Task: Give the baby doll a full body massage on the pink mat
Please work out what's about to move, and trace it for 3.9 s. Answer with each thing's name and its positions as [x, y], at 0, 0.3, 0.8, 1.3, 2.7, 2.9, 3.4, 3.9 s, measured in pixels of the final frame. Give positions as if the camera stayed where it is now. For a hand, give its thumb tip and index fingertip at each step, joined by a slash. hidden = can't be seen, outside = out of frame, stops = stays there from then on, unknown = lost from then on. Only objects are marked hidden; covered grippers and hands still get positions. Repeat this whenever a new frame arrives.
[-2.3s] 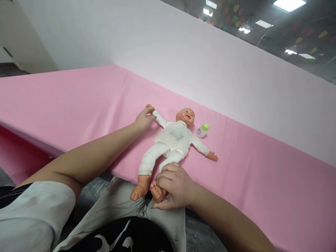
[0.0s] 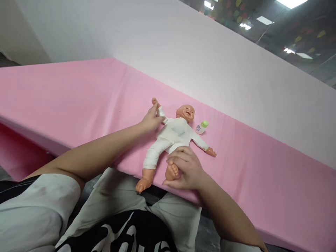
right hand: [162, 185]/[166, 165] [161, 196]/[164, 176] [179, 149]/[183, 136] [157, 187]/[155, 179] [157, 183]/[156, 174] [165, 175]/[164, 165] [183, 149]/[185, 137] [158, 183]/[154, 174]

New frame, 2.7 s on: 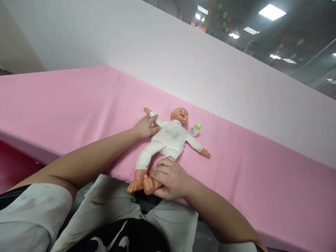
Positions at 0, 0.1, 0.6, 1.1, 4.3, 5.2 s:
left hand: [160, 127]/[156, 115] [162, 128]/[159, 114] [167, 137]/[169, 124] [159, 125]/[156, 116] [165, 118]/[163, 122] [175, 143]/[170, 133]
right hand: [151, 188]/[150, 179] [159, 180]/[157, 170] [177, 152]/[178, 140] [152, 188]/[148, 180] [179, 133]/[183, 130] [181, 134]/[181, 126]

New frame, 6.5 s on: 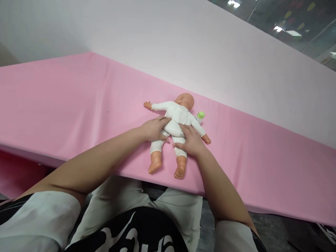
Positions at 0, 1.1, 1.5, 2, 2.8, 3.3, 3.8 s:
baby doll in white outfit: [176, 120] [175, 123] [174, 124] [174, 126] [175, 130] stops
left hand: [168, 140]/[172, 118] [173, 134]/[172, 123] [174, 134]/[176, 128] [174, 132]/[174, 131] [176, 132]/[179, 128] [174, 133]/[180, 124] [174, 133]/[179, 121]
right hand: [174, 144]/[178, 124] [180, 134]/[177, 135] [181, 133]/[177, 129] [180, 134]/[177, 133] [183, 129]/[179, 130] [179, 132]/[179, 123] [178, 134]/[179, 121]

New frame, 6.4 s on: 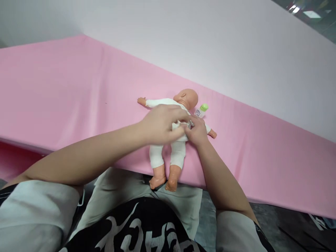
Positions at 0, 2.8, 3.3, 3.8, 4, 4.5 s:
baby doll in white outfit: [174, 124] hidden hidden [188, 129] [184, 124] [178, 120]

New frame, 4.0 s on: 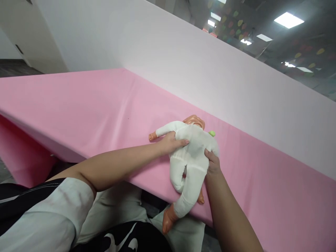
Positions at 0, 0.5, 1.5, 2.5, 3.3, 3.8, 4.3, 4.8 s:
baby doll in white outfit: [193, 148] [187, 143] [190, 142] [188, 141] [183, 148] [182, 150] stops
left hand: [190, 143]/[190, 138] [186, 139]/[176, 140] [177, 156]/[187, 136] [179, 151]/[179, 149] [184, 124]/[186, 123] [191, 121]/[192, 117] [193, 125]/[192, 119] [188, 123]/[188, 119]
right hand: [203, 148]/[196, 142] [196, 145]/[194, 147] [192, 156]/[194, 139] [189, 160]/[192, 143] [203, 132]/[203, 130] [198, 124]/[198, 122] [194, 126]/[198, 124] [198, 128]/[199, 125]

